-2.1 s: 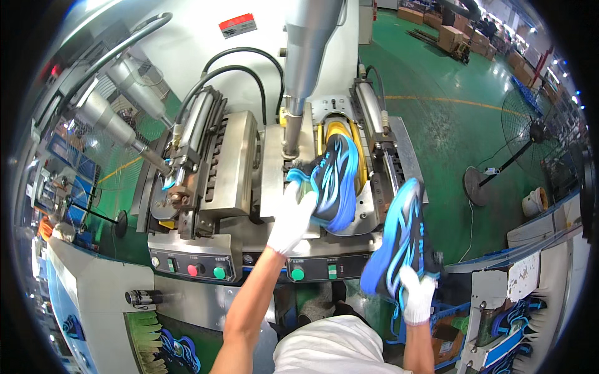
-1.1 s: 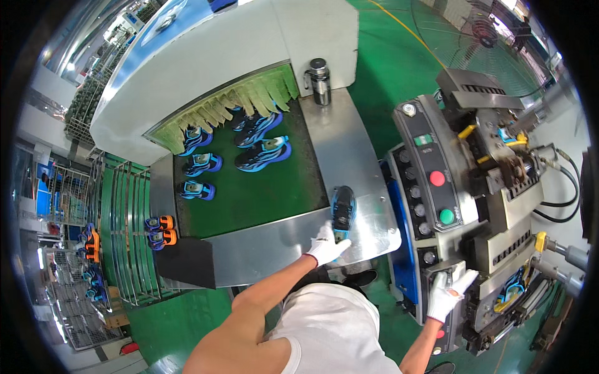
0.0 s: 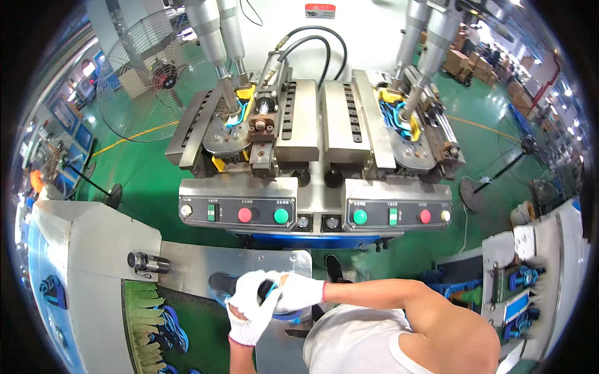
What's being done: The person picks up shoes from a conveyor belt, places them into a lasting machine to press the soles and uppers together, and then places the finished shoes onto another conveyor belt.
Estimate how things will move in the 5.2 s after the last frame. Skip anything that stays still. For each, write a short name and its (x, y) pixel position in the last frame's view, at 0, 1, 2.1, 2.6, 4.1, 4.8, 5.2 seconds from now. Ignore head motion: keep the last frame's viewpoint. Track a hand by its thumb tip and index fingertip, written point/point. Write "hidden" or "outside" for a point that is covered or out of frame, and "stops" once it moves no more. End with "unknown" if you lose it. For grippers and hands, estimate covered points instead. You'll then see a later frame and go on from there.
black and blue sneaker: (223, 285) (223, 285) (223, 285) (223, 285) (223, 285) (261, 293) (296, 305)
black and blue sneaker: (238, 112) (238, 112) (238, 112) (248, 128) (259, 338) (247, 339) (262, 311)
black and blue sneaker: (269, 295) (345, 202) (346, 193) (353, 185) (250, 133) (238, 122) (238, 122)
left hand: (271, 292)/(262, 278) (242, 260)/(226, 249) (241, 257)/(231, 248) (248, 139)/(231, 127) (280, 338)/(268, 355) (263, 345)/(263, 350) (275, 331)/(265, 336)
right hand: (272, 304)/(269, 291) (380, 222)/(384, 226) (373, 224)/(358, 212) (374, 220)/(363, 202) (241, 131)/(247, 130) (277, 300)/(279, 279) (304, 309)/(313, 302)

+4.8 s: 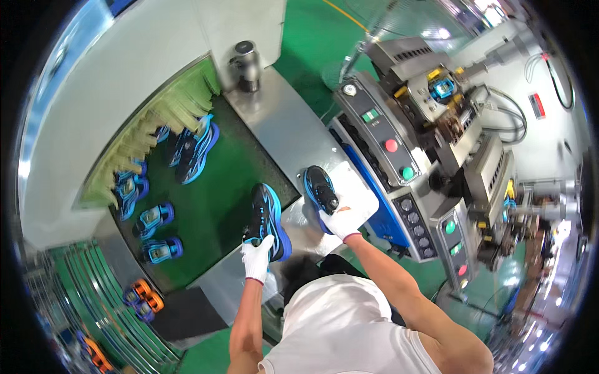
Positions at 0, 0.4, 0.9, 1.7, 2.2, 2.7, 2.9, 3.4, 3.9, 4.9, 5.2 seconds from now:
black and blue sneaker: (321, 194) (358, 235) outside outside stops
black and blue sneaker: (508, 208) (508, 208) (508, 208) (508, 208) (508, 208) (508, 208) (508, 208) (508, 208) (488, 201) (307, 210) (323, 222)
black and blue sneaker: (268, 222) (327, 213) (429, 348) outside stops
black and blue sneaker: (162, 250) (162, 250) (162, 250) (162, 250) (167, 263) (196, 246) (298, 214) (463, 280) (454, 289) (484, 192) (495, 204)
left hand: (270, 238)/(261, 241) (307, 238)/(291, 234) (412, 341)/(417, 329) (417, 342)/(422, 333) (156, 254)/(140, 257) (188, 245)/(184, 245) (305, 233)/(303, 228) (494, 218)/(494, 200) (486, 196)/(485, 187) (317, 223)/(298, 217) (296, 212)/(275, 202)
right hand: (320, 212)/(337, 197) (364, 245)/(364, 244) outside (439, 363)/(445, 363) (385, 292)/(391, 288) (313, 258)/(320, 241) (310, 243)/(314, 226) (456, 294)/(457, 287) (446, 304)/(446, 300) (482, 193)/(488, 193) (431, 213)/(449, 206)

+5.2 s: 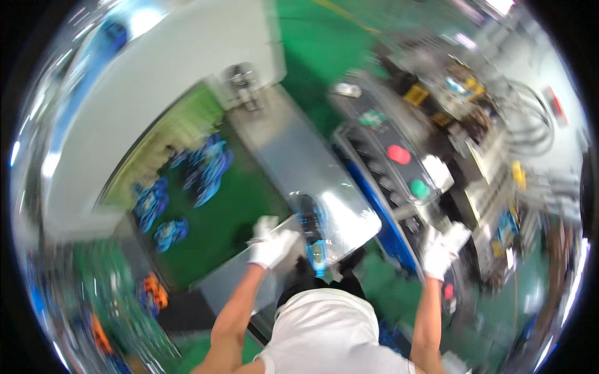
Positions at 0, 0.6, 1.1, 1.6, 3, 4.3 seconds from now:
black and blue sneaker: (456, 86) (456, 86) (456, 86) (456, 86) (456, 86) (352, 115)
black and blue sneaker: (212, 171) (216, 187) (378, 217) (470, 239) (471, 227) (432, 94)
left hand: (290, 228)/(273, 218) (203, 186)/(201, 181) (394, 244)/(407, 231) (411, 147)/(409, 120) (434, 125)/(444, 109) (328, 137)/(321, 107)
right hand: (434, 232)/(455, 224) (370, 266)/(393, 253) (364, 248)/(371, 227) (470, 277)/(466, 238) (471, 269)/(471, 236) (444, 90)/(446, 92)

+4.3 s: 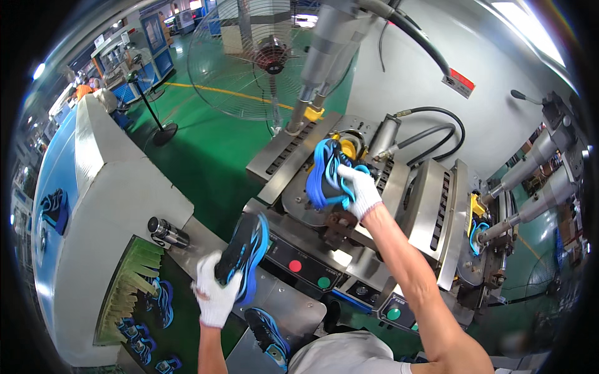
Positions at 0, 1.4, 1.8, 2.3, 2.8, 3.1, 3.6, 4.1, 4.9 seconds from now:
black and blue sneaker: (268, 337) (268, 333) (292, 352) outside outside hidden hidden hidden hidden
black and blue sneaker: (243, 257) (230, 359) (252, 347) outside outside outside stops
black and blue sneaker: (332, 174) (338, 159) stops
black and blue sneaker: (168, 366) (168, 366) (168, 366) hidden hidden hidden outside (174, 368) (426, 349)
left hand: (234, 278)/(217, 258) (243, 369)/(233, 366) (255, 366)/(238, 354) outside outside outside (186, 365)/(182, 362) (162, 369)/(160, 369) (428, 330)/(443, 307)
right hand: (337, 170)/(341, 169) (279, 344)/(286, 326) (298, 362)/(306, 357) outside unknown

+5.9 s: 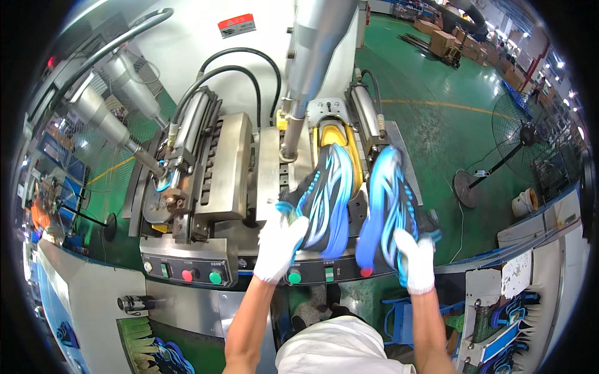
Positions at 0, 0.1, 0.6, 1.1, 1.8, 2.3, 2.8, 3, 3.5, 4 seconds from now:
black and blue sneaker: (323, 201) (298, 246) (230, 350) (230, 338) (241, 345) stops
black and blue sneaker: (391, 210) (361, 181) (341, 157) (337, 148) stops
black and blue sneaker: (174, 358) (174, 358) (174, 358) (174, 358) (190, 362) (210, 341) (285, 274) (292, 259) (271, 269) (274, 260)
left hand: (304, 224)/(297, 209) (275, 276)/(268, 252) (238, 358)/(218, 358) (252, 345)/(236, 344) (185, 368)/(181, 366) (213, 343)/(191, 329) (197, 295)/(183, 284) (199, 303)/(185, 293) (184, 296)/(171, 284) (177, 200)/(167, 187)
right hand: (394, 232)/(395, 226) (366, 184)/(367, 178) (335, 151)/(347, 150) (298, 274)/(294, 244) (274, 346)/(282, 320) (227, 350)/(220, 328) (316, 300)/(295, 274) (326, 287)/(318, 285) (302, 292)/(292, 290) (297, 292)/(287, 265)

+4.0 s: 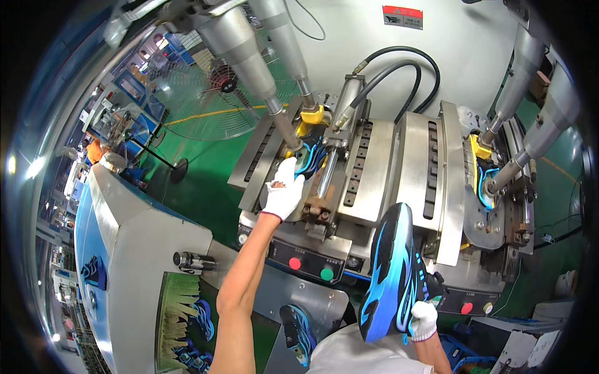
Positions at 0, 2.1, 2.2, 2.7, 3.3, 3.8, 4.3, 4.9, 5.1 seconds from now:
black and blue sneaker: (298, 334) (298, 334) (298, 334) (303, 343) outside hidden hidden hidden hidden
black and blue sneaker: (307, 159) (274, 348) (275, 348) (272, 345) outside hidden hidden hidden hidden
black and blue sneaker: (395, 273) (300, 156) stops
left hand: (301, 178)/(292, 160) (297, 352)/(285, 354) (297, 353)/(287, 355) (281, 356)/(274, 350) outside outside (398, 363)/(396, 347) outside outside
right hand: (411, 312)/(406, 282) (332, 271)/(322, 255) (332, 280)/(325, 264) (315, 342)/(328, 329) outside unknown

